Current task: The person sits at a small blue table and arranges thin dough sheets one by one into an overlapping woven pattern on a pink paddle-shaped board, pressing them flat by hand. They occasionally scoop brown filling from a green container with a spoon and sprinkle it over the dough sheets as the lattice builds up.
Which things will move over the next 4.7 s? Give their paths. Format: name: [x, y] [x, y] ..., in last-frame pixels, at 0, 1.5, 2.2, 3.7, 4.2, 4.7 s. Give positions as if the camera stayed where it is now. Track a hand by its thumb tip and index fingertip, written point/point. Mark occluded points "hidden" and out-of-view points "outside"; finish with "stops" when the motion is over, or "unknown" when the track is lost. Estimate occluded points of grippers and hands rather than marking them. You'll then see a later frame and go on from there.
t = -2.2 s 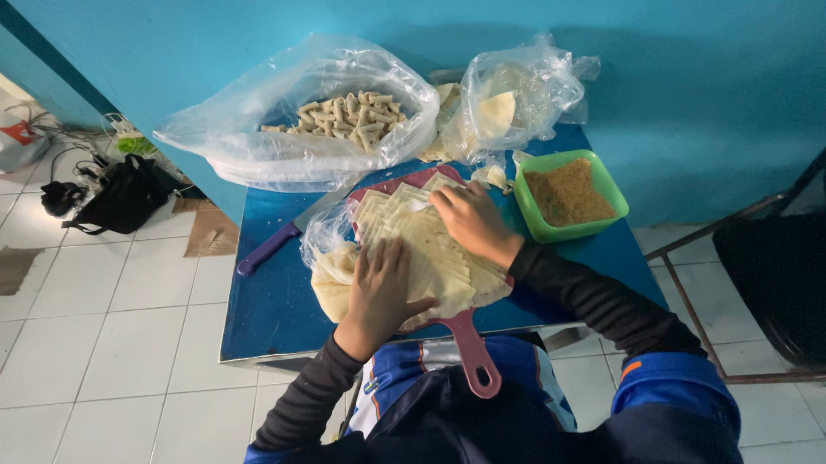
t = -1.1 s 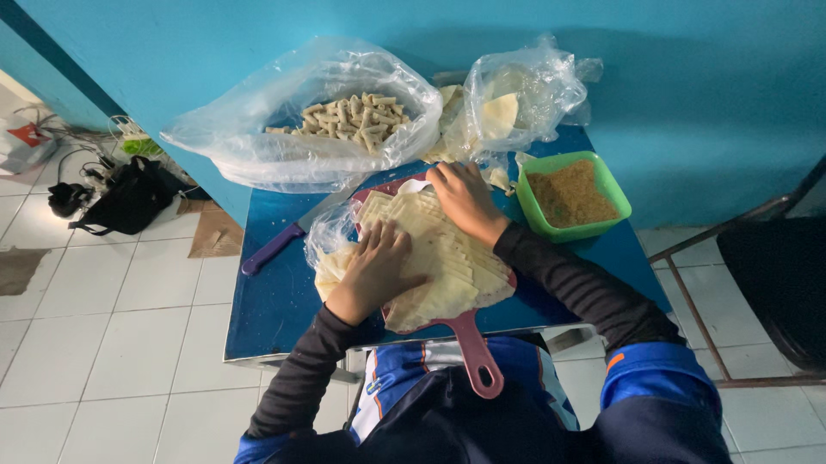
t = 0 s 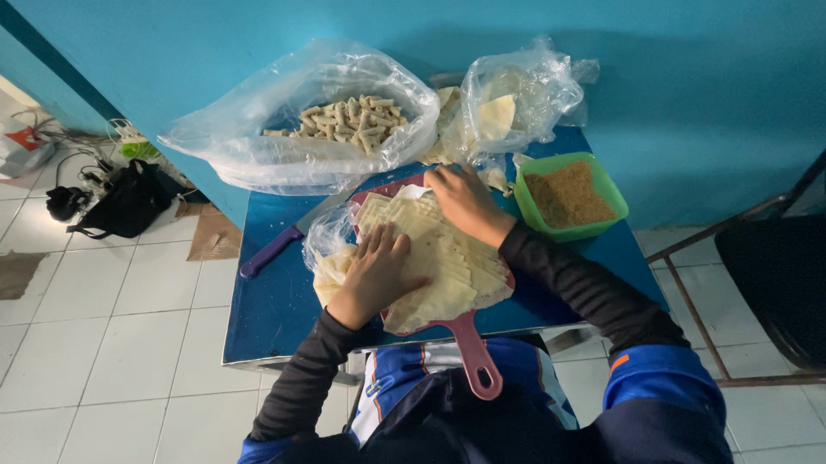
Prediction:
white plastic spoon: [423, 189] [439, 187] [424, 178] [447, 231] [446, 212] [449, 236]
left hand: [427, 282]/[404, 240] [430, 296]/[406, 244] [430, 296]/[406, 248] [437, 304]/[403, 249] stops
right hand: [441, 189]/[430, 184] [449, 204]/[441, 198] [442, 184]/[431, 173] [463, 234]/[455, 228] [456, 216]/[451, 209] [461, 244]/[455, 237]

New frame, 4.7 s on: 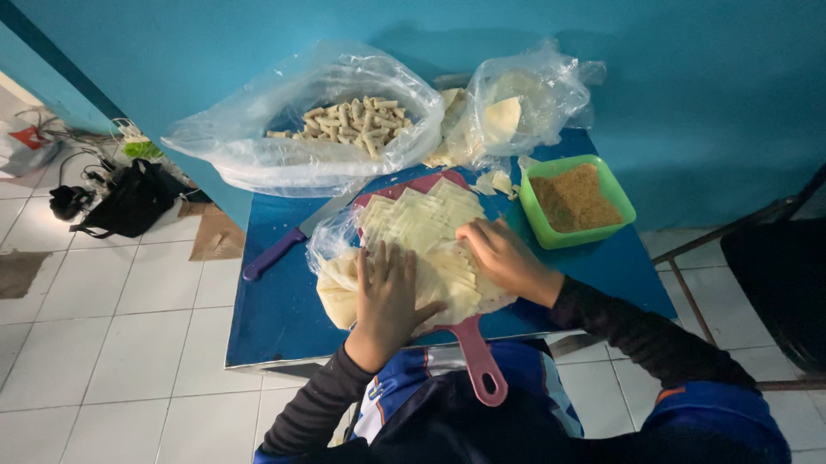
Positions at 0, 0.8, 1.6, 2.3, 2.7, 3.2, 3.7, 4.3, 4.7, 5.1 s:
white plastic spoon: [456, 240] [452, 224] [435, 195] [427, 174] [346, 193] [334, 201] stops
left hand: [443, 305]/[409, 250] [443, 305]/[409, 251] [441, 305]/[409, 251] [426, 284]/[383, 236] [385, 279]/[348, 248] [390, 280]/[353, 247] [407, 280]/[395, 250] [412, 309]/[411, 289] [430, 322]/[417, 314] [434, 324]/[420, 323]
right hand: [468, 247]/[462, 240] [460, 224]/[455, 220] [450, 203]/[437, 194] [441, 178]/[439, 170] [353, 193]/[351, 189] [364, 192]/[365, 186] [593, 183]/[576, 169] [559, 220]/[566, 214] [566, 214]/[560, 212] [577, 197]/[579, 199]

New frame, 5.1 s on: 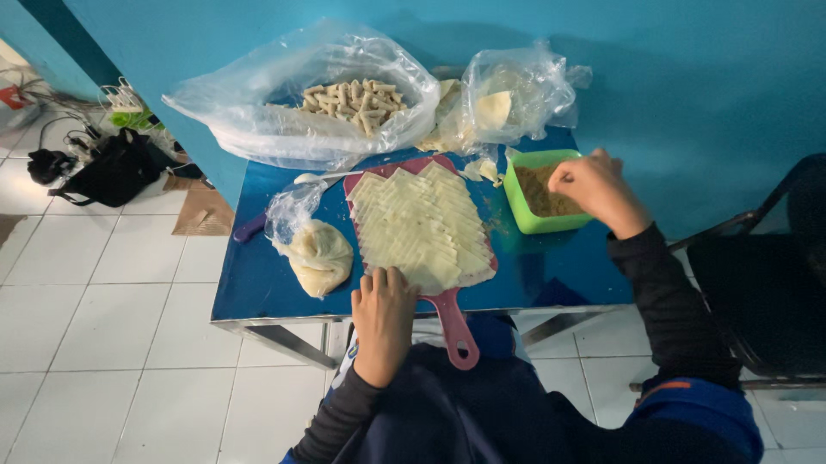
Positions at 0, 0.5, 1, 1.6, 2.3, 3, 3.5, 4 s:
thin pale dough wrapper: [423, 266] [423, 266] [419, 278] [420, 276] [425, 277] [438, 276] stops
left hand: [413, 288]/[400, 286] [414, 289]/[400, 285] [430, 290]/[401, 284] [422, 286]/[403, 288] [417, 281]/[412, 274] [431, 284]/[427, 271] [435, 287]/[432, 277] [436, 288]/[434, 280]
right hand: [553, 185]/[554, 187] [442, 261]/[443, 258] [431, 286]/[429, 273] [433, 286]/[432, 276] [438, 281]/[438, 273] [455, 278]/[462, 270] [448, 277]/[456, 269] [455, 279]/[461, 271]

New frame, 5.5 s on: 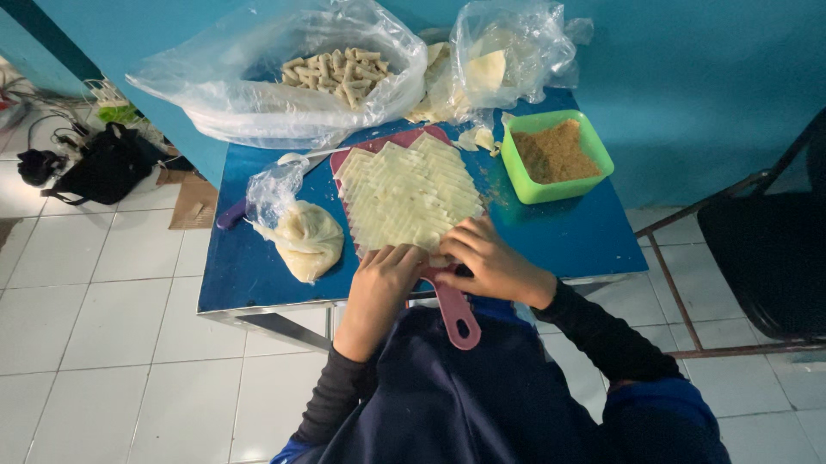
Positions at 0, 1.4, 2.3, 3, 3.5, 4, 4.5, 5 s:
thin pale dough wrapper: [432, 256] [428, 247] [426, 239] [420, 231] [429, 219] [428, 200] hidden hidden
left hand: [423, 273]/[421, 261] [424, 257]/[420, 248] [419, 248]/[415, 235] [408, 252]/[396, 220] [408, 262]/[407, 246] [407, 262]/[406, 244] [408, 265]/[406, 245] [406, 255]/[401, 241]
right hand: [442, 279]/[438, 253] [440, 251]/[434, 236] [438, 245]/[436, 231] [441, 245]/[424, 222] [434, 214]/[431, 209] [436, 210]/[436, 194] [429, 92]/[430, 73] [527, 162]/[531, 166]

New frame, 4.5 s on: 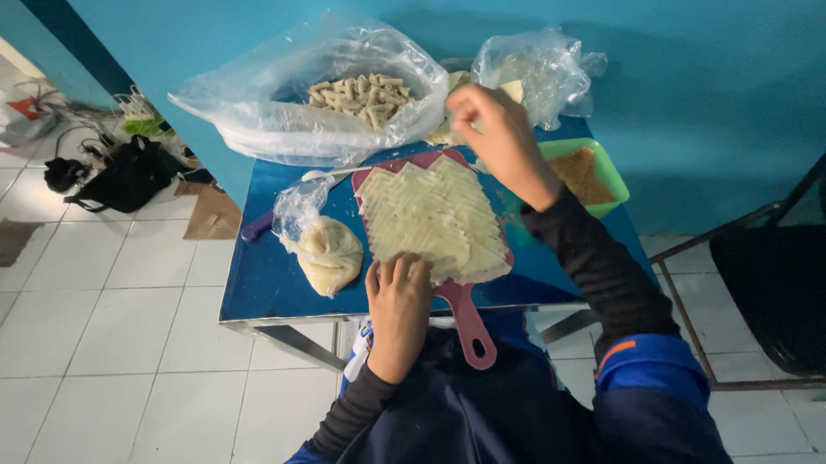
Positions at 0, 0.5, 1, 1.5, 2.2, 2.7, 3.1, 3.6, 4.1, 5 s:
left hand: [426, 283]/[425, 264] [425, 273]/[420, 260] [424, 272]/[411, 252] [428, 276]/[408, 261] [434, 272]/[405, 263] [420, 271]/[408, 262] [426, 265]/[417, 263] [436, 262]/[427, 258] stops
right hand: [453, 121]/[455, 104] [542, 188]/[545, 191] [548, 190]/[547, 185] [542, 169]/[546, 170] [443, 270]/[436, 257] [441, 263]/[441, 253] [441, 262]/[445, 252] [458, 247]/[462, 243] [463, 263]/[469, 251] [451, 270]/[447, 261]

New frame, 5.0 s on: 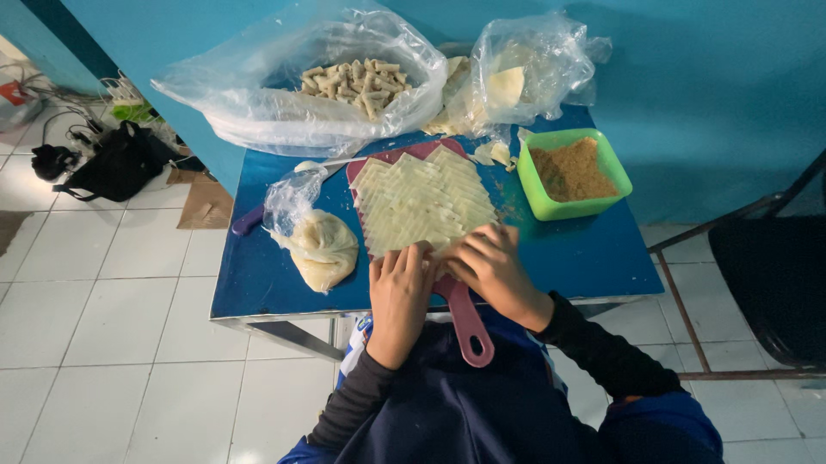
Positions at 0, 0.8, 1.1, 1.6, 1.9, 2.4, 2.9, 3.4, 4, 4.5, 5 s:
thin pale dough wrapper: [438, 259] [445, 264] [437, 259] [440, 250] [438, 258] [438, 252] [436, 247] [436, 244] [432, 238] stops
left hand: [435, 265]/[428, 251] [434, 276]/[429, 263] [433, 261]/[423, 255] [432, 254]/[425, 252] [429, 261]/[429, 253] [432, 256]/[428, 250] [428, 252]/[427, 243] [428, 249]/[425, 241] [423, 244]/[420, 235] [424, 252]/[421, 223] [417, 261]/[414, 244]
right hand: [450, 267]/[446, 257] [457, 266]/[449, 256] [443, 270]/[446, 252] [445, 254]/[450, 243] [448, 261]/[447, 248] [449, 257]/[446, 242] [445, 251]/[442, 238] [446, 248]/[444, 234] [441, 245]/[441, 233] [450, 245]/[440, 232] [437, 238]/[437, 224]

